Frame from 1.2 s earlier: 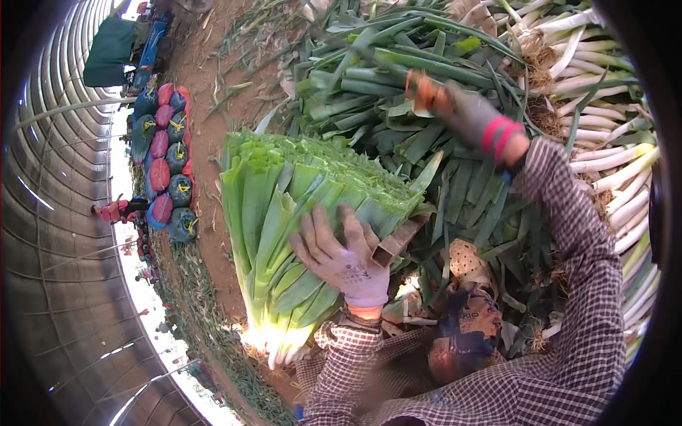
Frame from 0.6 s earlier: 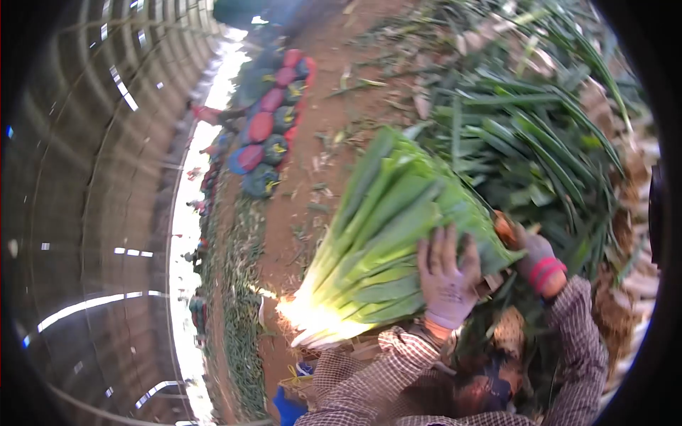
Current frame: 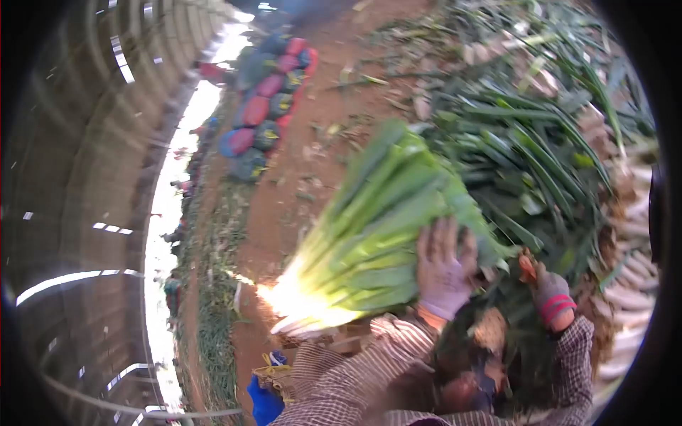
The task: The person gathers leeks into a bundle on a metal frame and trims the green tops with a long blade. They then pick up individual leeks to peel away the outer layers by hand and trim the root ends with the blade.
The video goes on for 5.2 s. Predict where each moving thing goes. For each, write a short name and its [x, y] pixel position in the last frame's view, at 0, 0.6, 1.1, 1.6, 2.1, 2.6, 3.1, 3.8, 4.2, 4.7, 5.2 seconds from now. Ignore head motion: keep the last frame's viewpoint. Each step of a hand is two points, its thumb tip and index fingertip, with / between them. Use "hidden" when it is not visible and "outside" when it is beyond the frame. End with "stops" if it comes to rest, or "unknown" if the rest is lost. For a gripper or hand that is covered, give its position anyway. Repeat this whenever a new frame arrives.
long knife with orange-wrapped handle: [518, 256] [472, 169] [542, 238] [534, 276] [499, 235] [501, 231] [531, 242] [562, 173] [566, 228] [515, 300] [533, 249]
left hand: [487, 260]/[467, 228] [491, 266]/[472, 229] [477, 251]/[473, 229] stops
right hand: [529, 284]/[535, 266] [500, 212]/[507, 196] [557, 276]/[565, 263] [544, 327]/[544, 325] [504, 263]/[503, 264] [508, 261]/[509, 262] [532, 264]/[526, 268] [581, 204]/[582, 188] [581, 288]/[586, 275] [518, 348]/[528, 333] [543, 319]/[552, 306]

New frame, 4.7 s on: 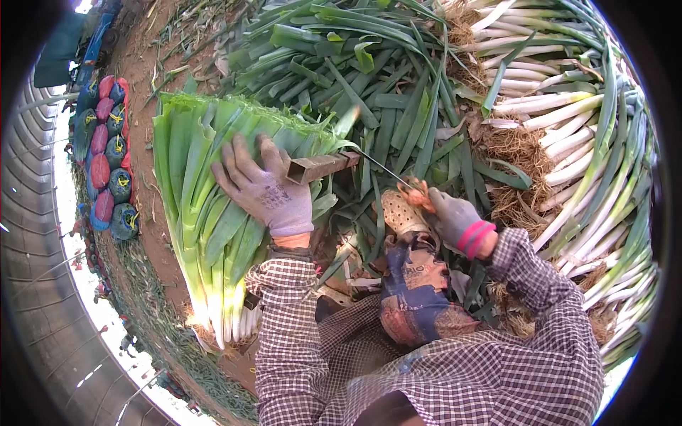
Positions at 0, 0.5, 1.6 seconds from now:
long knife with orange-wrapped handle: [386, 169] [366, 111] [357, 162]
right hand: [427, 211]/[427, 190] [431, 168]/[432, 150] [411, 199]/[407, 169]

